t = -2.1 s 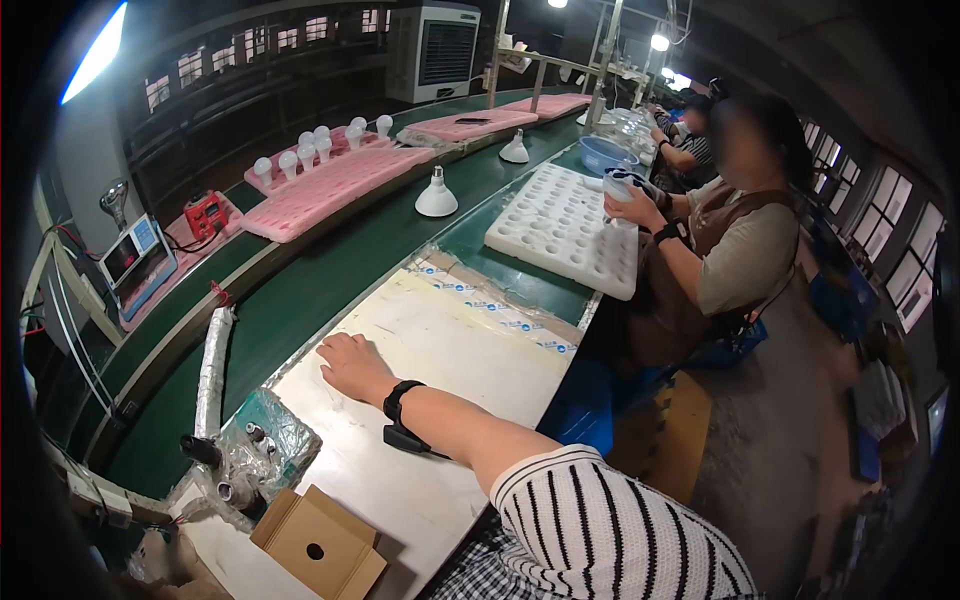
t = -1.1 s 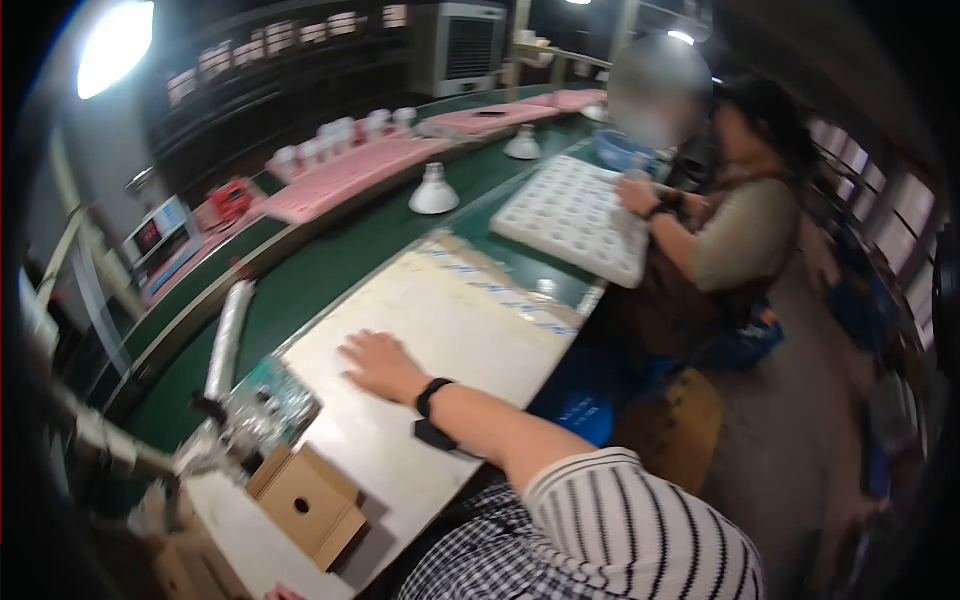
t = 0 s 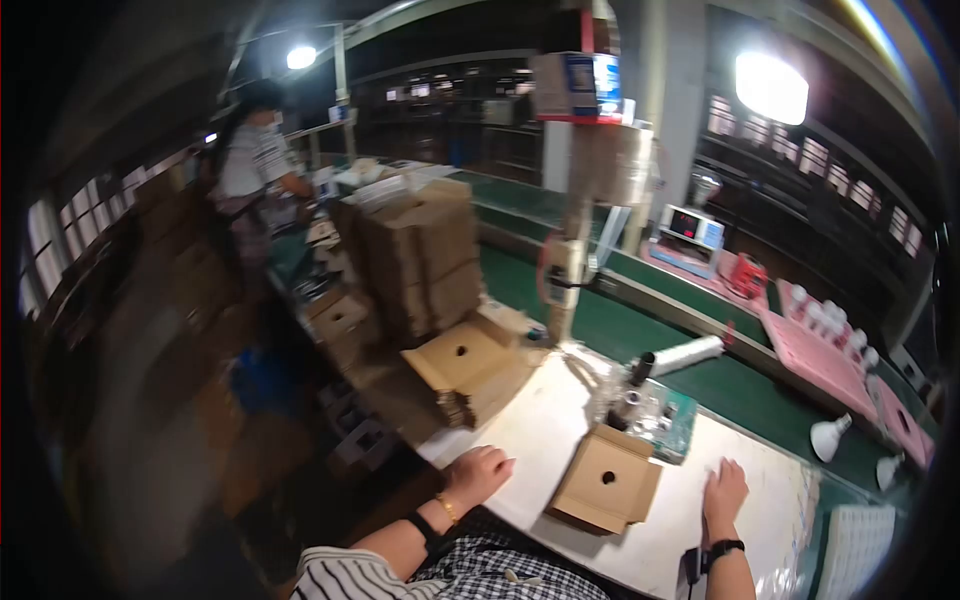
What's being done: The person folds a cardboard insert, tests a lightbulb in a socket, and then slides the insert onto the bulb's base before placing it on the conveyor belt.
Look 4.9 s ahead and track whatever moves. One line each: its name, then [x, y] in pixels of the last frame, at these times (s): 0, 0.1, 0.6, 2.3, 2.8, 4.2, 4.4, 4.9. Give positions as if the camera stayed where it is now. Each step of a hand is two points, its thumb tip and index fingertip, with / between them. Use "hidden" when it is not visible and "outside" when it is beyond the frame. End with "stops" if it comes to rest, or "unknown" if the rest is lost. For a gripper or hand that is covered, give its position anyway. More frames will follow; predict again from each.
white reflector lightbulb: [828, 438] [828, 438] [828, 438] hidden [649, 424] [685, 385] stops

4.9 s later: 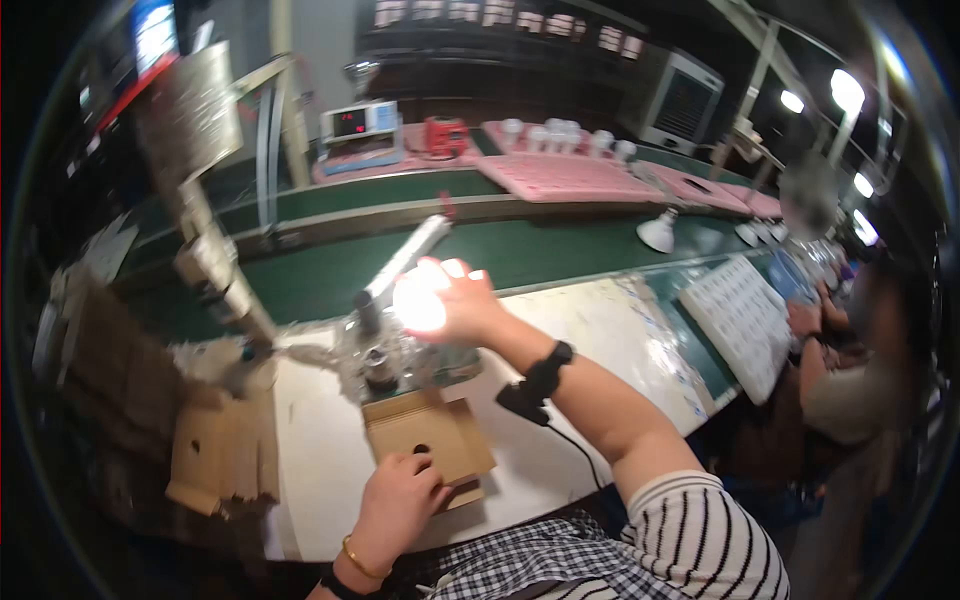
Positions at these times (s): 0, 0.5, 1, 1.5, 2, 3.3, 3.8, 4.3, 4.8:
white reflector lightbulb: [423, 303] [547, 325] [564, 279] [323, 262] [301, 289] [257, 292] stops
white reflector lightbulb: [657, 232] [657, 232] [657, 232] [657, 232] [625, 228] [437, 303] [408, 306] [421, 297] [491, 305]
cardboard insert with hole: [423, 449] [413, 354] [456, 298] [301, 239] [291, 258] [246, 257] stops
cardboard insert with hole: hidden [418, 446] [418, 446] [418, 446] [418, 446] [418, 446] [418, 446] [421, 449] [382, 356]
left hand: [448, 495]/[440, 485] [389, 392]/[399, 382] [460, 308]/[450, 273] [298, 242]/[300, 235] [281, 243]/[280, 229] [438, 460]/[422, 439] [448, 502]/[427, 479] [442, 491]/[435, 481] [359, 382]/[364, 378]
right hand: [413, 339]/[404, 280] [561, 310]/[526, 260] [583, 265]/[548, 244] [611, 243]/[616, 224] [639, 216]/[638, 207] [439, 334]/[432, 271] [416, 338]/[404, 280] [418, 337]/[406, 278] [524, 292]/[500, 248]

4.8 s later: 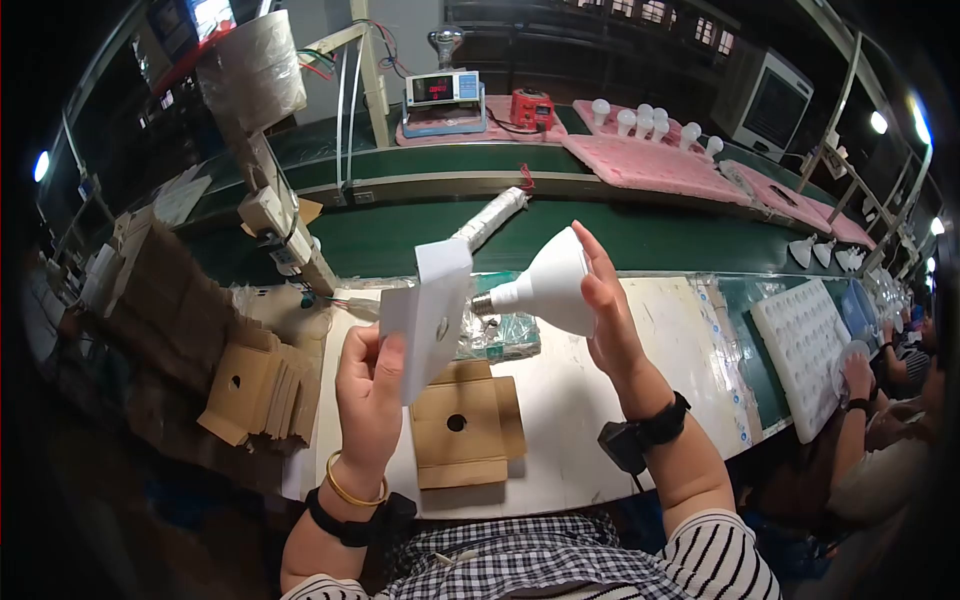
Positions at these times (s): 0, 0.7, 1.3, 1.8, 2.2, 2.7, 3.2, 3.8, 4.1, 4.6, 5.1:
white reflector lightbulb: [549, 285] [467, 195] [402, 217] [372, 244] stops
cardboard insert with hole: [432, 321] [433, 167] [387, 190] [358, 214] stops
stack of cardboard inserts: [243, 385] [243, 385] [243, 385] [243, 385] [264, 379] [265, 377] [266, 377] [461, 416] [466, 420] [442, 426] [450, 408]
left hand: [400, 344]/[407, 341] [424, 175]/[424, 167] [383, 223]/[381, 209] [281, 401]/[240, 354] [289, 410]/[249, 346] [284, 411]/[247, 344] [285, 419]/[245, 332] [477, 470]/[462, 388] [488, 467]/[467, 405] [410, 431]/[390, 408] [406, 437]/[409, 433]
right hand: [587, 276]/[570, 227] [608, 309]/[607, 291] [602, 327]/[598, 307] [599, 328]/[596, 310] [600, 330]/[597, 312] [602, 330]/[598, 311] [603, 331]/[600, 309] [602, 333]/[599, 314] stops

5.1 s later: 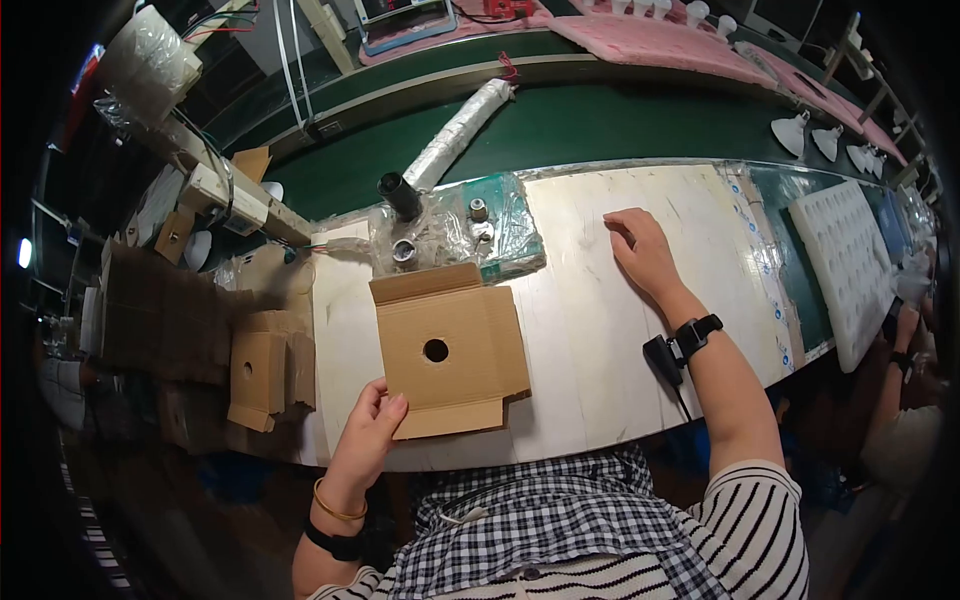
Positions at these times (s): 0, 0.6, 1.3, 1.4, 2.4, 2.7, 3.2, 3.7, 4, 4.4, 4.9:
stack of cardboard inserts: [439, 351] [440, 357] [444, 357] [448, 360] [452, 369] stops
left hand: [394, 394]/[402, 384] [407, 403]/[407, 388] [392, 320]/[398, 303] [395, 324]/[400, 304] [388, 347]/[393, 311] [366, 341]/[378, 312] [367, 337]/[384, 318] [366, 339]/[381, 322] [369, 339]/[383, 323] [366, 339]/[383, 324] [378, 336]/[394, 328]
right hand: [619, 237]/[612, 222] [617, 237]/[613, 226] [615, 237]/[609, 227] [615, 237]/[609, 226] [612, 240]/[610, 225] [610, 240]/[612, 220] [611, 239]/[614, 221] [612, 240]/[613, 224] [610, 240]/[613, 223] [611, 239]/[613, 224] [713, 133]/[713, 109]

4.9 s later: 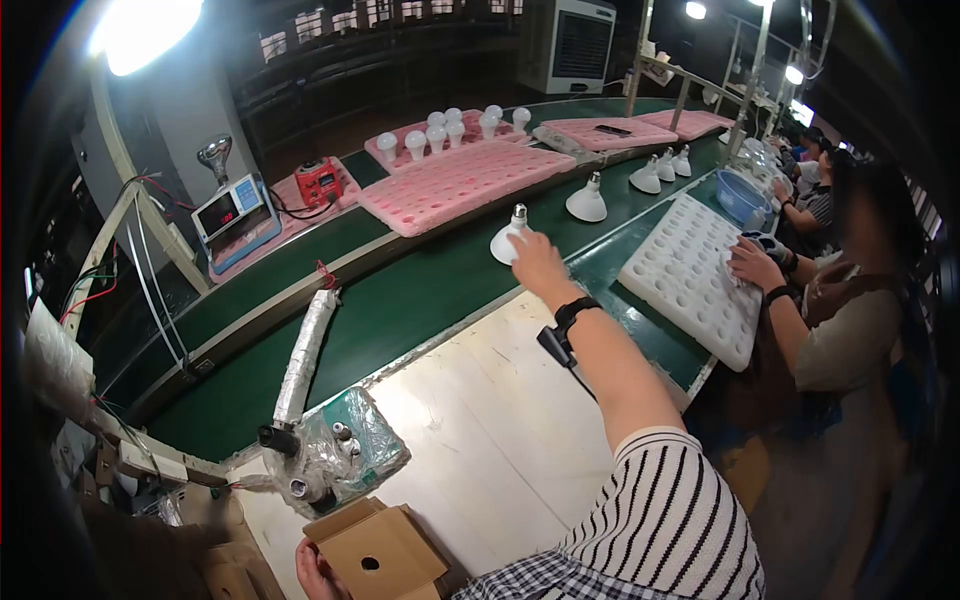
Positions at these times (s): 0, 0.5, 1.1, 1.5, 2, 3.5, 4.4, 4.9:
white reflector lightbulb: [511, 240] [493, 253] [344, 502] [321, 425] [322, 417] [313, 361] [223, 428] [223, 428]
white reflector lightbulb: [586, 201] [586, 201] [586, 201] [586, 201] [586, 201] [586, 201] [317, 353] [286, 467]
cardboard insert with hole: hidden hidden hidden hidden [367, 561] [258, 358] [191, 408] [191, 408]
left hand: [309, 551]/[318, 541] [245, 572]/[238, 546] [373, 541]/[346, 501] [338, 560]/[314, 543] outside/[373, 591] [257, 379]/[258, 369] [322, 443]/[311, 412] [334, 499]/[307, 467]
right hand: [516, 263]/[509, 240] [488, 241]/[487, 230] [371, 590]/[283, 489] [324, 487]/[277, 423] [319, 466]/[293, 423] [397, 316]/[393, 280] [399, 321]/[389, 312] [321, 495]/[268, 432]

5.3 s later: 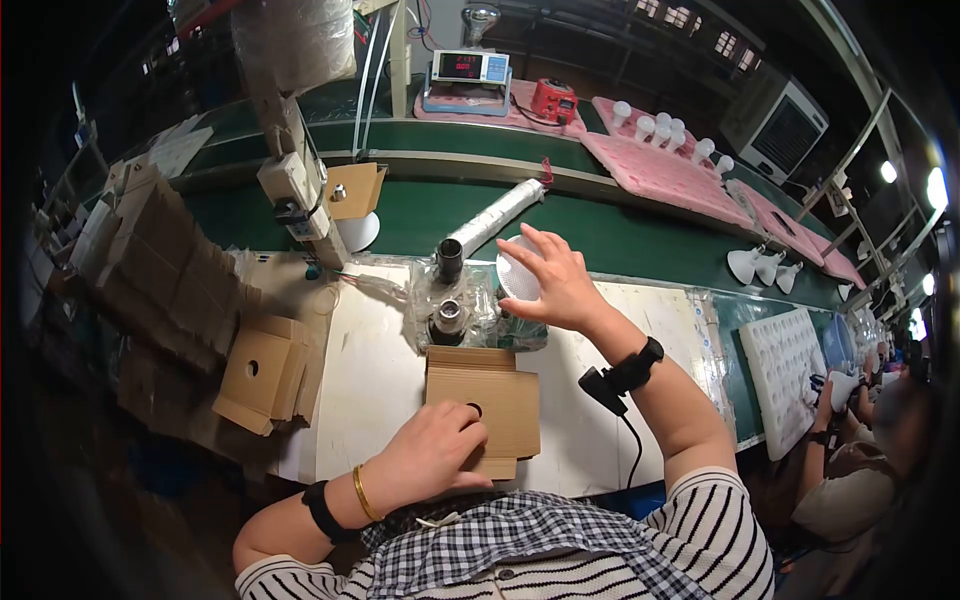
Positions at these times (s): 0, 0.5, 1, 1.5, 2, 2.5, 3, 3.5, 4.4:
white reflector lightbulb: [521, 270] [514, 272] [524, 269] [583, 289] [394, 199] [366, 227] [361, 219] stops
white reflector lightbulb: [742, 264] [742, 264] [742, 264] [742, 264] [742, 264] [717, 246] [592, 294] [566, 299] [514, 269]
cardboard insert with hole: [474, 409] [476, 408] [486, 385] [513, 292] [383, 165] [367, 188] [355, 182] stops
left hand: [485, 476]/[479, 440] [484, 452]/[475, 441] [493, 429]/[482, 421] [555, 284]/[565, 275] [427, 167]/[431, 161] [436, 176]/[438, 170] [568, 339]/[561, 293] [524, 360]/[517, 317] [488, 457]/[474, 438]
right hand: [507, 308]/[503, 245] [499, 306]/[494, 246] [517, 298]/[520, 237] [680, 292]/[649, 238] [686, 245]/[697, 229] [713, 236]/[715, 231] [652, 287]/[628, 240] [548, 337]/[538, 251] [498, 305]/[505, 261]

